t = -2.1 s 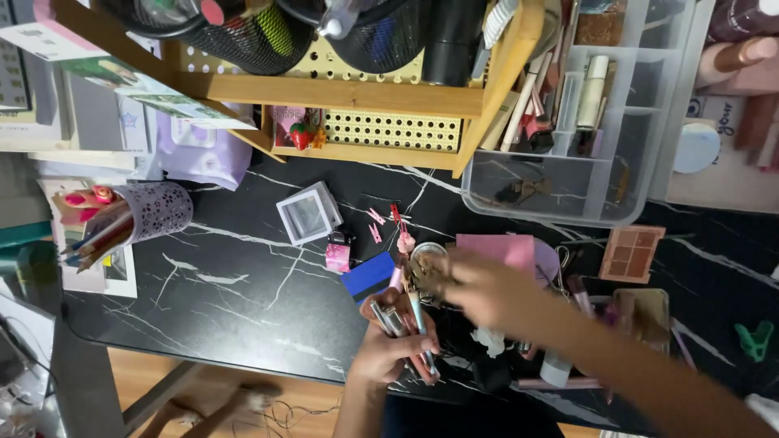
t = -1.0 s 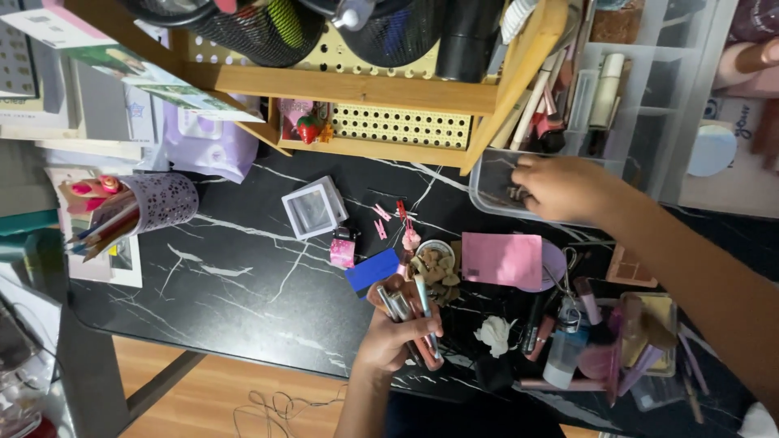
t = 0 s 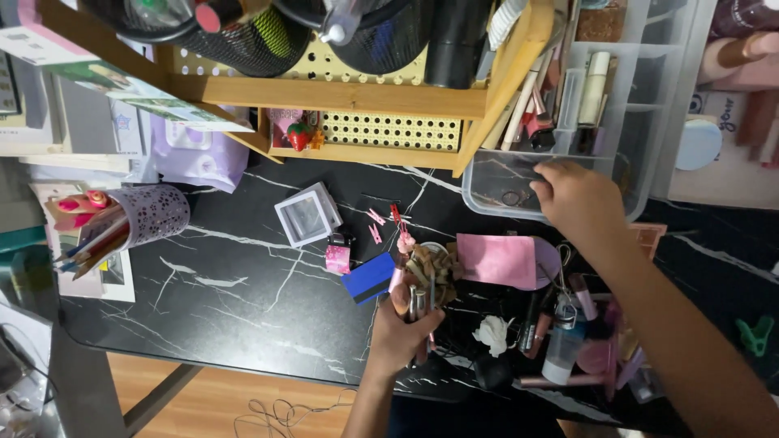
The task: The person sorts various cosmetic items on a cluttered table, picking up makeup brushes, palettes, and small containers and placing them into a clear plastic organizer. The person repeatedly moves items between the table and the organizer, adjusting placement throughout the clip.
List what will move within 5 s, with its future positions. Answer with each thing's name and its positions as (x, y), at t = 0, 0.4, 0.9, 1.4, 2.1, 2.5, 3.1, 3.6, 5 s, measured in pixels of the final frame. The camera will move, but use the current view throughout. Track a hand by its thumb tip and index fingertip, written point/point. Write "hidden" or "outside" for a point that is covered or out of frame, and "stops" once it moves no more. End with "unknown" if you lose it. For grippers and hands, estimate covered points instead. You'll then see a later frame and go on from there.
bunch of makeup brushes: (417, 310) (418, 308) (400, 295) (451, 327) (450, 311) (460, 315) stops
beige cosmetic bottle: (498, 122) (498, 122) (498, 122) (498, 122) (498, 122) (500, 119) (539, 187) (409, 280) (411, 294)
left hand: (442, 310)/(432, 298) (445, 310)/(434, 297) (421, 301)/(406, 274) (462, 317)/(469, 319) (485, 310)/(484, 298) (500, 174)/(519, 144) (539, 210)/(549, 177) (418, 293)/(400, 265) (372, 301)/(370, 286)
right hand: (536, 184)/(538, 168) (548, 188)/(550, 207) (494, 286)/(508, 302) (552, 195)/(539, 195) (507, 302)/(499, 298) (642, 148)/(629, 141) (712, 251)/(710, 238) (668, 250)/(662, 234) (564, 281)/(559, 271)

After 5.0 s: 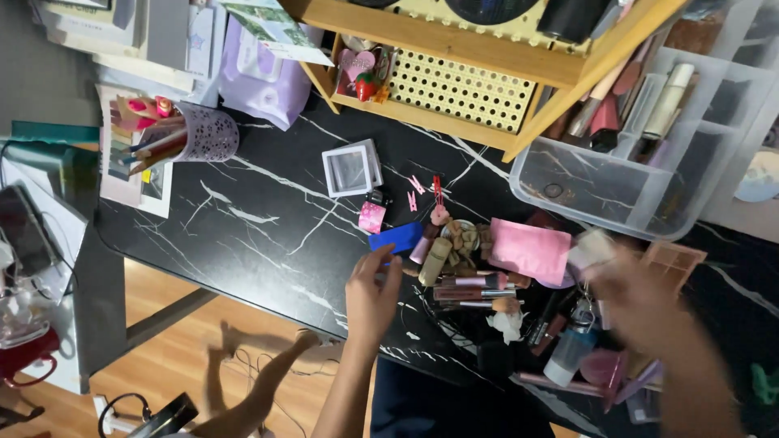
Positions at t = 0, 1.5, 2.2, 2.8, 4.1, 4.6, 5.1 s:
round white compact: (592, 253) (753, 176) stops
wooden hairbrush: (592, 55) (592, 55) (592, 55) (592, 55) (611, 37) (613, 308) (640, 292)
bundle of brushes and yellow comb: (602, 85) (602, 85) (602, 85) (602, 85) (602, 85) (602, 85) (619, 28)
left hand: (396, 260)/(395, 247) (590, 137)/(588, 125) (533, 313)/(551, 305) (623, 120)/(616, 120) (644, 80)/(608, 64) (620, 290)/(595, 291) (679, 57)/(570, 42)
right hand: (590, 279)/(585, 271) (760, 355)/(761, 346) (697, 321)/(701, 306) (700, 344)/(700, 330) (731, 352)/(737, 336) outside outside

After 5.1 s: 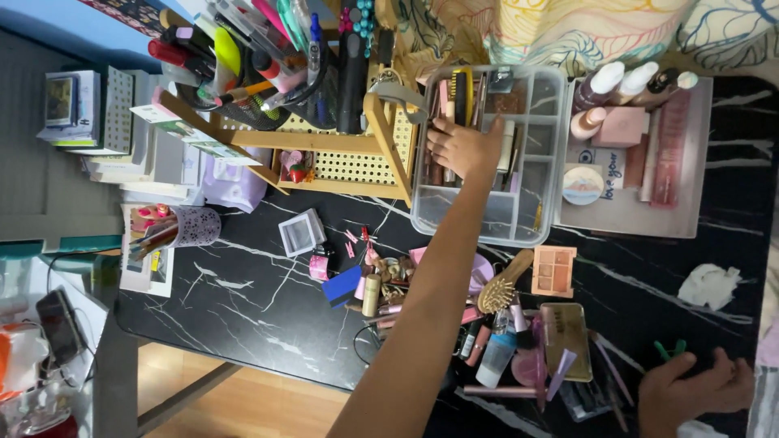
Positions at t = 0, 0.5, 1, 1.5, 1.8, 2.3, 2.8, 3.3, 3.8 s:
bundle of brushes and yellow comb: (456, 107) (456, 107) (454, 110) (467, 97) (550, 207) (512, 309) (502, 315) stops
left hand: (501, 117)/(432, 121) (490, 118)/(447, 135) (478, 132)/(449, 129) (480, 126)/(454, 105) (537, 250)/(531, 225) (507, 339)/(495, 281) (455, 206)/(459, 183) (459, 161)/(451, 158) (473, 150)/(479, 149)
right hand: (697, 355)/(715, 354) (691, 350)/(710, 347) (687, 347)/(706, 341) (689, 345)/(707, 339) (693, 350)/(708, 342) (699, 359)/(702, 344) (699, 355)/(707, 346) (704, 351)/(708, 344) (699, 348)/(706, 355)

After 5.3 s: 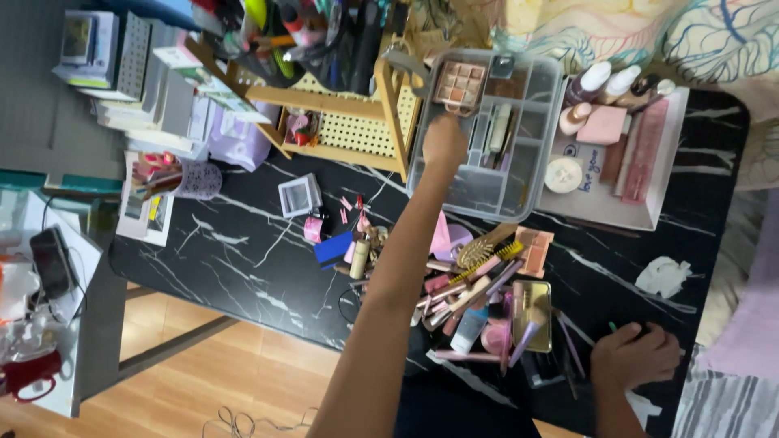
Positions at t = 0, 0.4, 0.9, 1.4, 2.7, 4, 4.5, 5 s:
nine-pan eyeshadow palette: (460, 84) (460, 84) (464, 79) (471, 102) (589, 306) stops
left hand: (453, 132)/(455, 131) (458, 105)/(456, 101) (446, 100)/(449, 101) (456, 121)/(458, 123) (447, 112)/(436, 93) (526, 128)/(490, 120) (535, 135)/(494, 133) (528, 126)/(489, 133)

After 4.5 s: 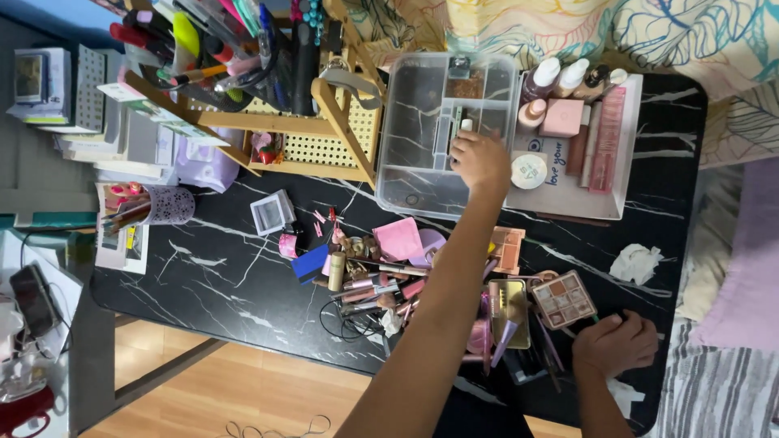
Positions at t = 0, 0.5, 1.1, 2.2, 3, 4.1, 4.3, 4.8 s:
bunch of white and green cosmetic tubes: (465, 131) (465, 125) (466, 129) hidden (457, 138) (541, 261) (531, 261) (531, 261)
left hand: (496, 131)/(456, 132) (490, 123)/(453, 133) (483, 113)/(472, 117) (471, 132)/(449, 128) (472, 124)/(471, 125) (517, 240)/(522, 249) (451, 151)/(456, 153) (512, 240)/(507, 246)

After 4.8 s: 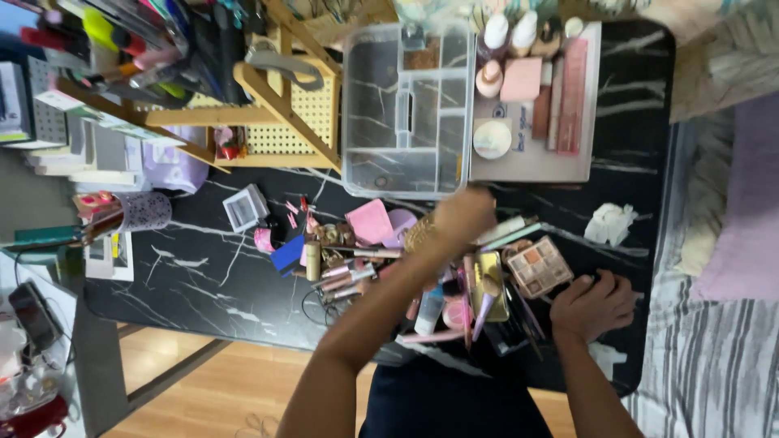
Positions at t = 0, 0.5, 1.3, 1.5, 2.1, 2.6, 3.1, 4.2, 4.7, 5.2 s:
clear plastic compartment organizer: (407, 111) (407, 111) (407, 111) (407, 111) (411, 113) (409, 115) (403, 140) (404, 301) (358, 312) (292, 305)
small blue glass bottle: (414, 36) (421, 35) (592, 220) (586, 222) (575, 217) (575, 217) (575, 217) (575, 217) hidden hidden
left hand: (483, 212)/(480, 219) (409, 48)/(418, 9) (574, 229)/(582, 228) (564, 230)/(588, 217) (357, 174)/(356, 180) (341, 177)/(343, 175) (333, 205)/(336, 204) (332, 374)/(337, 369) (284, 404)/(296, 390) (213, 353)/(233, 337)
right hand: (593, 277)/(602, 275) (595, 276)/(605, 274) (592, 280)/(604, 278) (592, 279)/(604, 277) (592, 276)/(604, 274) (592, 275)/(603, 275) (592, 279)/(602, 277) (502, 288)/(501, 271) (417, 299)/(417, 284) (335, 311)/(339, 298)

